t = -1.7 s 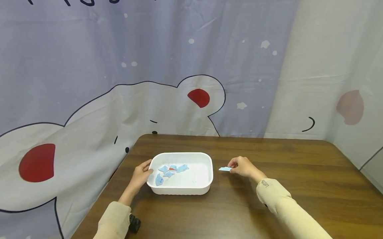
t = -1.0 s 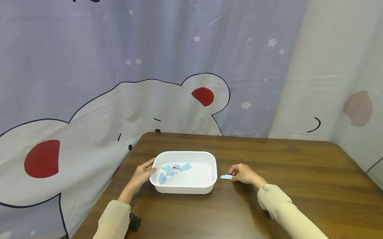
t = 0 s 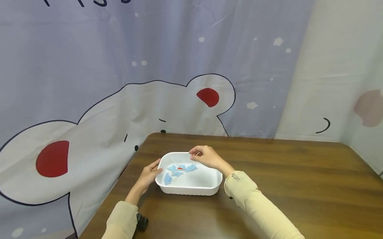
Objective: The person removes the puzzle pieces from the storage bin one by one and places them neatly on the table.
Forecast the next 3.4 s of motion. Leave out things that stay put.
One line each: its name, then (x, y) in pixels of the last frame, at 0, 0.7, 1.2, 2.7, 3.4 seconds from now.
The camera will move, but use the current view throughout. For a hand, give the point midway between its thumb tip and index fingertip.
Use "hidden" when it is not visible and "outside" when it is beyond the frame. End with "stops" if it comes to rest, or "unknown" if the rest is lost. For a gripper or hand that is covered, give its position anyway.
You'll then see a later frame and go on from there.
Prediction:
small angular light blue puzzle piece: (177, 174) (177, 174) (177, 174) (178, 173) (203, 154)
right hand: (189, 155) (174, 169) (178, 172) (180, 172) (203, 153)

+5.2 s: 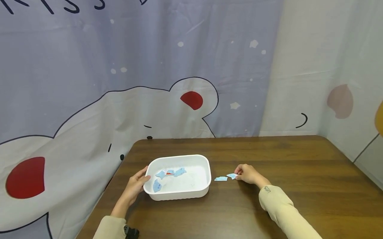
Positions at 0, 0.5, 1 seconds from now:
right hand: (233, 175) (231, 164) (207, 150)

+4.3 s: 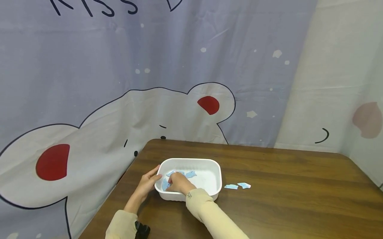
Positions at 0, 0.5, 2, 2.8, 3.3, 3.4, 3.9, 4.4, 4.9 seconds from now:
broad tapered light blue puzzle piece: (166, 185) (166, 185) (209, 143) (256, 164) (259, 181) (258, 182) stops
right hand: (166, 186) (168, 186) (210, 147) (255, 167) (258, 183) (258, 185) (256, 187) (256, 185) (252, 172)

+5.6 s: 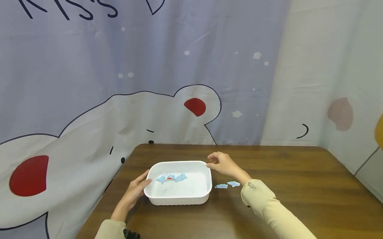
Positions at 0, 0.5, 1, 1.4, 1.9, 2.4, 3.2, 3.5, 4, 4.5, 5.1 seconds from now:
wide jagged light blue puzzle piece: (181, 177) (181, 177) (181, 177) (181, 177) (181, 177) (180, 179) (190, 162) (215, 158) (240, 165) (254, 178) (256, 181)
right hand: (205, 161) (183, 160) (173, 163) (178, 169) (180, 175) (181, 178) (191, 162) (215, 158) (239, 166) (255, 179) (256, 182)

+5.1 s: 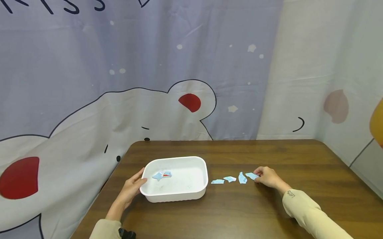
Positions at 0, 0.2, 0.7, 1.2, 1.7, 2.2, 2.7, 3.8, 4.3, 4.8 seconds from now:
right hand: (252, 177) (252, 177) (253, 178) (244, 164) (211, 154) (178, 156) (167, 168) (167, 176) stops

